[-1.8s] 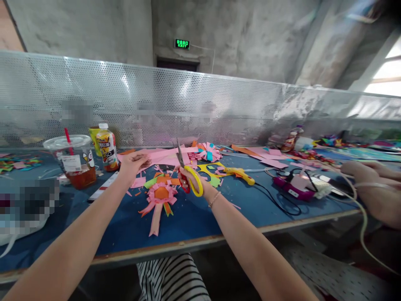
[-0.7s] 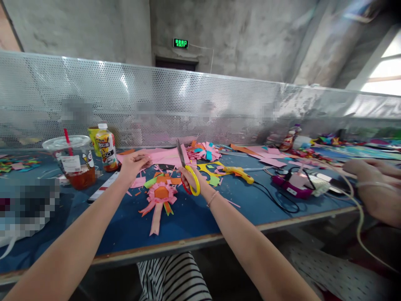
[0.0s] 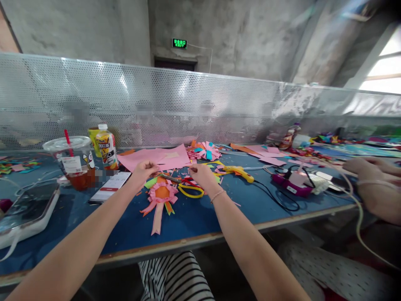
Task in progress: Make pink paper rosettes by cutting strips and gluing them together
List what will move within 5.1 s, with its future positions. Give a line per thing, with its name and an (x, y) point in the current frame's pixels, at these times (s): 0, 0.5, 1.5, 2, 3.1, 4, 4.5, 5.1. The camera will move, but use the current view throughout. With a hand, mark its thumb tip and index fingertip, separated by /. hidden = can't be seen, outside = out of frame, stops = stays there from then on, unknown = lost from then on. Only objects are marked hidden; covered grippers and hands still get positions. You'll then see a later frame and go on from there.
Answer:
yellow hot glue gun: (237, 172) (235, 171) (225, 155) (218, 154) (227, 152) (209, 161) stops
small pink paper strip: (167, 166) (167, 168) (169, 171) (172, 177) hidden (180, 174) stops
left hand: (161, 168)/(156, 168) (160, 166)/(155, 166) (162, 171)/(156, 170) (173, 178)/(172, 173) (181, 158)/(179, 158) (173, 171)/(170, 173) (172, 169)/(168, 171) (172, 169)/(168, 170)
right hand: (192, 171)/(189, 171) (242, 178)/(245, 176) (234, 166)/(234, 159) (228, 164)/(227, 157) (233, 164)/(233, 157) (211, 168)/(215, 160) stops

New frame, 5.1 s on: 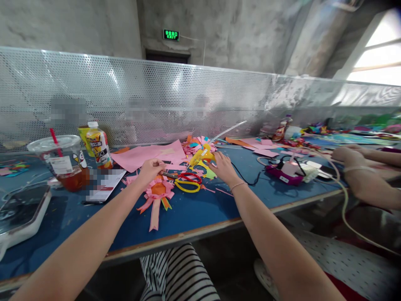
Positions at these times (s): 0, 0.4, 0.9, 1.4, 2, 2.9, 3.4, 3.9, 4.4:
yellow hot glue gun: (204, 155) (204, 155) (205, 154) (212, 162) stops
small pink paper strip: (175, 167) (175, 168) (175, 168) (170, 161) (169, 157) (171, 158) (168, 158) stops
left hand: (167, 165)/(164, 167) (168, 165)/(164, 167) (168, 165)/(165, 168) (168, 163)/(163, 163) (167, 161)/(161, 162) (173, 165)/(172, 164) (169, 160)/(169, 163) (167, 159)/(167, 163) (167, 158)/(163, 165)
right hand: (207, 162)/(210, 153) (208, 162)/(210, 154) (208, 161)/(211, 153) (214, 165)/(223, 164) (171, 149)/(171, 148) (170, 158)/(172, 158) (169, 158)/(168, 159) stops

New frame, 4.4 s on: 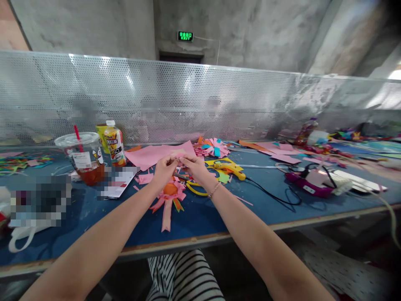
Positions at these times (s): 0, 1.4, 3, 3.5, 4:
yellow hot glue gun: (230, 168) (230, 168) (230, 168) (227, 166) (220, 151)
small pink paper strip: (180, 158) (183, 158) (179, 163) (182, 166) (186, 165)
left hand: (180, 159)/(176, 166) (184, 162)/(181, 165) (180, 160)/(178, 162) (182, 168)/(180, 169) (183, 171)/(182, 172)
right hand: (180, 159)/(179, 161) (184, 156)/(186, 156) (201, 154)/(202, 160) (225, 169)/(230, 171) (215, 157)/(220, 155)

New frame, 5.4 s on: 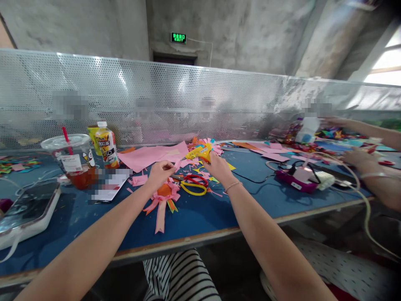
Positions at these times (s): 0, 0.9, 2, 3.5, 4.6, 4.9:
yellow hot glue gun: (201, 152) (225, 167) (232, 170) stops
pink paper rosette with orange center: (164, 192) (164, 192) (164, 192) (178, 164) (170, 156) (170, 158)
small pink paper strip: (181, 165) (172, 159) (171, 157) (188, 147) hidden hidden
left hand: (176, 169)/(174, 170) (172, 161)/(170, 162) (167, 172)/(164, 167) (174, 172)/(171, 161) (160, 159)/(164, 160) (161, 159)/(164, 160)
right hand: (203, 160)/(207, 156) (231, 170)/(233, 168) (179, 151)/(182, 151) (191, 148)/(189, 149) (182, 154)/(176, 153) (179, 157)/(172, 157)

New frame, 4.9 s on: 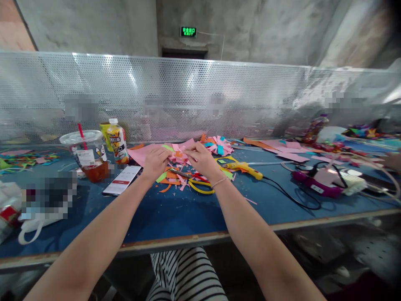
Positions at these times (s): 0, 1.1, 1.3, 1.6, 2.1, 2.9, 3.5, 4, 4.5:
pink paper rosette with orange center: (179, 155) (181, 170) (181, 170) (181, 170) (182, 171) (179, 158) (176, 150) (176, 154) (176, 149)
left hand: (170, 156)/(173, 157) (174, 166)/(177, 161) (173, 167)/(176, 162) (174, 167)/(176, 162) (173, 167)/(176, 163) (169, 157)/(172, 155) (168, 153)/(171, 155) stops
right hand: (188, 155)/(180, 154) (188, 159)/(181, 159) (187, 159)/(180, 158) (187, 159)/(180, 157) (187, 159)/(179, 157) (183, 164)/(179, 155) (182, 160)/(174, 151) (183, 158)/(175, 153) (183, 159)/(177, 142)

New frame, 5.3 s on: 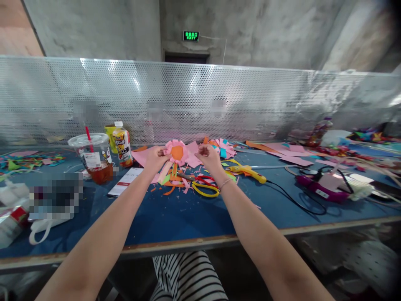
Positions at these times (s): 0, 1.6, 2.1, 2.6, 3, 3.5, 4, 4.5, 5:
yellow hot glue gun: (249, 172) (249, 172) (244, 162) (240, 153) (236, 145) (218, 150) (217, 150) (217, 150) (226, 152)
pink paper rosette with orange center: (177, 153) (175, 189) stops
small pink paper strip: hidden (190, 166) (184, 171) (186, 172) (191, 174) (193, 172) (193, 171) (192, 170) (189, 173)
left hand: (171, 155)/(170, 152) (188, 170)/(186, 169) (186, 167)/(184, 167) (187, 169)/(185, 170) (191, 171)/(190, 174) (193, 172)/(192, 173) (193, 172)/(191, 173) (192, 170)/(190, 172) (191, 167)/(188, 167)
right hand: (195, 153)/(197, 149) (193, 158)/(191, 159) unknown

